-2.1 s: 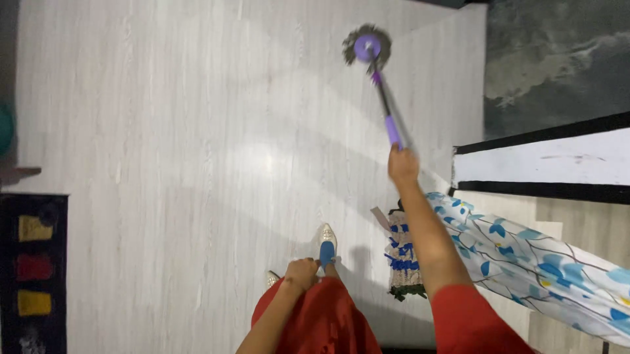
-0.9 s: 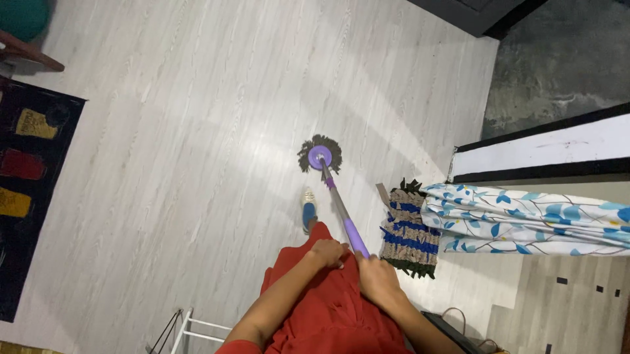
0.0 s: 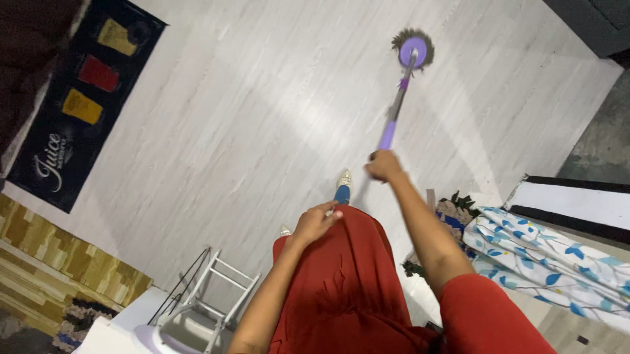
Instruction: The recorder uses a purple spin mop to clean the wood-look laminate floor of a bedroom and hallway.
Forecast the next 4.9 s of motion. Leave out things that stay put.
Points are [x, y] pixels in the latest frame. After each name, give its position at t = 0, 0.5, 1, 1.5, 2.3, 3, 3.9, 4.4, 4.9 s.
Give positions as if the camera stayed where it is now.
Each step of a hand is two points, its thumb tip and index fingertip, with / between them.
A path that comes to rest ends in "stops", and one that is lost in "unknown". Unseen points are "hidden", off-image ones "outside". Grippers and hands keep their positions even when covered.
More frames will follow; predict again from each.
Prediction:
purple spin mop: [401, 96] [252, 244] [316, 200] [329, 175] [277, 181] [207, 185] [265, 178] [308, 160] [258, 182]
left hand: [340, 217]/[335, 203] [171, 288]/[168, 287] [308, 231]/[306, 225] [309, 173]/[310, 163] [234, 175]/[231, 178] [70, 185]/[55, 158] [207, 219]/[205, 216] [261, 192]/[264, 183] [176, 224]/[182, 211]
right hand: [366, 166]/[368, 164] [180, 294]/[180, 284] [298, 227]/[296, 220] [296, 189]/[294, 174] [309, 198]/[319, 172] [249, 187]/[252, 183] [230, 208]/[233, 189] [271, 197]/[276, 170] [199, 215]/[206, 199]

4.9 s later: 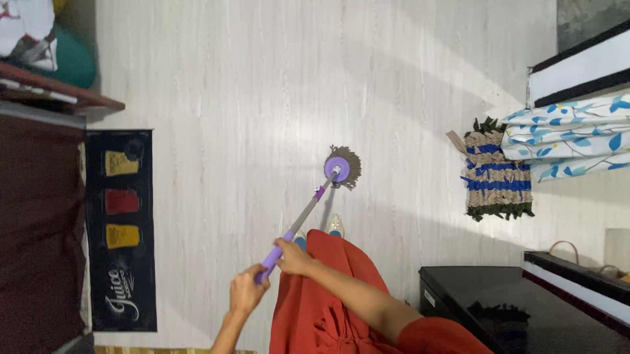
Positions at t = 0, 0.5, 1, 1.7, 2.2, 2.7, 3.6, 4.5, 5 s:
purple spin mop: [309, 206] [350, 161] [293, 179] [209, 191] [162, 225] [185, 227] [276, 253] [361, 187] [289, 279]
left hand: [265, 278]/[263, 265] [331, 199]/[331, 180] [288, 172]/[292, 165] [225, 157]/[234, 160] [213, 185]/[218, 182] [218, 186]/[195, 168] [287, 254]/[282, 238] [252, 247]/[254, 236] [214, 297]/[223, 285]
right hand: [277, 262]/[274, 245] [331, 189]/[327, 191] [263, 260]/[283, 245] [222, 273]/[223, 271] [176, 275]/[179, 275] outside/[170, 325] [238, 335]/[263, 313] [349, 243]/[360, 231] [255, 343]/[278, 331]

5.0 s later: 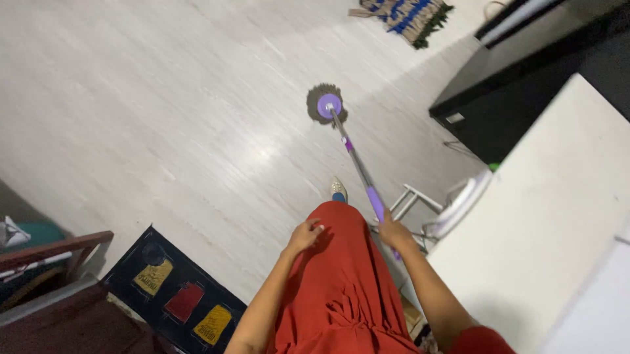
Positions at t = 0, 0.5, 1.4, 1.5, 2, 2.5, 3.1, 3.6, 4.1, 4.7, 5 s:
purple spin mop: [356, 162] [370, 192] [386, 174] [367, 183] [377, 167] [419, 168] [369, 170] [311, 124] [333, 195] [291, 254] [223, 203]
left hand: [324, 225]/[320, 220] [299, 275]/[298, 265] [322, 251]/[322, 241] [308, 243]/[309, 233] [308, 174]/[309, 176] [381, 192]/[373, 190] [325, 211]/[319, 210] [324, 194]/[314, 190] [367, 263]/[352, 232] [326, 266]/[321, 254] [267, 316]/[241, 303]
right hand: [385, 222]/[389, 203] [380, 259]/[394, 241] [352, 224]/[358, 218] [319, 222]/[330, 210] [336, 191]/[328, 174] [382, 200]/[379, 192] [336, 206]/[331, 201] [320, 173]/[320, 161] [371, 251]/[368, 223] [368, 291]/[354, 273] [281, 224]/[275, 214]

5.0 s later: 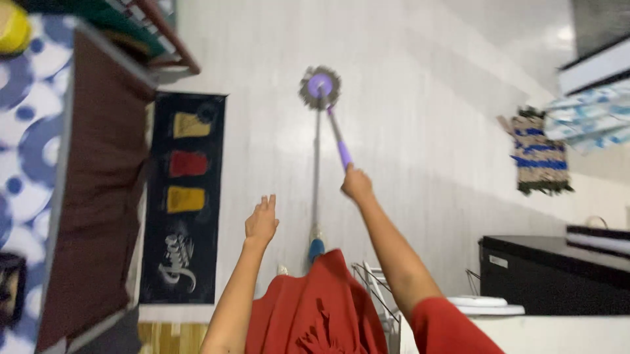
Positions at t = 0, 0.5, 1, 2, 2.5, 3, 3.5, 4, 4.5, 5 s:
purple spin mop: [334, 123] [285, 201] [227, 252] [189, 273] [204, 201] [215, 310] [263, 225] [250, 332] [290, 236] [248, 329]
left hand: [276, 222]/[271, 194] [262, 289]/[257, 262] outside/[205, 338] outside outside/[174, 350] outside/[169, 345] [172, 340]/[185, 332] [215, 345]/[229, 340] [168, 326]/[180, 314] [163, 344]/[169, 341]
right hand: [350, 178]/[352, 168] [315, 272]/[313, 247] [259, 327]/[260, 298] outside [237, 260]/[238, 237] outside [248, 296]/[258, 273] outside [275, 304]/[286, 280] outside

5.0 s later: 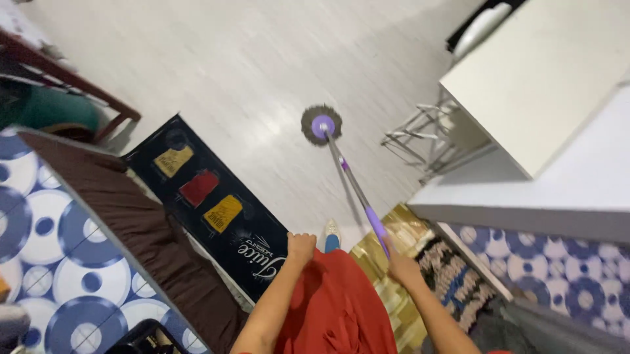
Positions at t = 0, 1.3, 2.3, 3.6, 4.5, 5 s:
purple spin mop: [353, 182] [371, 292] [277, 200] [369, 269] [372, 270] [380, 324]
left hand: [310, 243]/[312, 240] [406, 349]/[421, 334] [298, 278]/[292, 249] [378, 334]/[391, 307] [379, 339]/[387, 316] outside
right hand: [394, 263]/[387, 232] outside/[418, 349] [319, 256]/[318, 233] [403, 336]/[401, 320] [394, 323]/[401, 312] outside

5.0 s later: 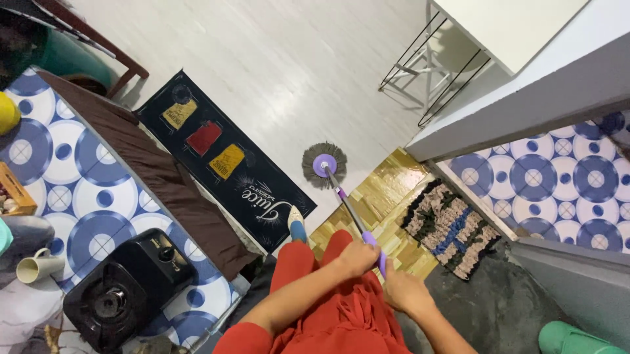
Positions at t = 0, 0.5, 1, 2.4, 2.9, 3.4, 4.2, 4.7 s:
purple spin mop: [348, 207] [317, 146] [256, 136] [392, 81] [373, 120] [334, 231] [352, 284] outside
left hand: [372, 263]/[373, 251] [328, 213]/[328, 201] [225, 196]/[231, 195] [371, 121]/[363, 122] [345, 184]/[338, 184] [303, 318]/[296, 328] outside outside
right hand: [391, 285]/[393, 257] [330, 207]/[339, 195] [231, 197]/[227, 190] [371, 124]/[370, 123] [350, 168]/[349, 165] [323, 288]/[316, 284] [370, 335]/[364, 336] outside

